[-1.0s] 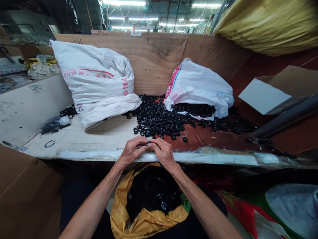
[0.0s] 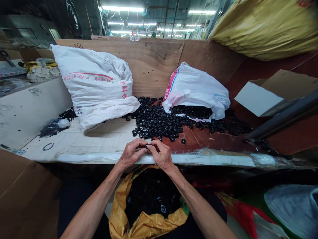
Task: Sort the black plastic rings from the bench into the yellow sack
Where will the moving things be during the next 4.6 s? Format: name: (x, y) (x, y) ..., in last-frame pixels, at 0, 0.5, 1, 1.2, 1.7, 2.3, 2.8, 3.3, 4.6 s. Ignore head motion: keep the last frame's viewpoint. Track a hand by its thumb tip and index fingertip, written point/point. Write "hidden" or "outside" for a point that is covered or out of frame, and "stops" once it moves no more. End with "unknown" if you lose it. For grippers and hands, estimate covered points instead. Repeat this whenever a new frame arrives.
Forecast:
black plastic ring: (148, 146) (147, 145) (147, 148) (147, 146) (146, 146) (149, 161) hidden hidden hidden
left hand: (147, 150)/(148, 146) (146, 149)/(148, 146) (147, 150)/(148, 146) (147, 150)/(148, 146) (146, 149)/(147, 146) (146, 164)/(151, 159) (145, 138)/(147, 136) (147, 138)/(148, 137) (150, 148)/(150, 143)
right hand: (150, 146)/(148, 146) (150, 147)/(148, 145) (151, 145)/(149, 150) (151, 146)/(148, 145) (149, 149)/(148, 149) (151, 153)/(152, 160) (153, 144)/(151, 142) (155, 142)/(152, 140) (152, 146)/(152, 143)

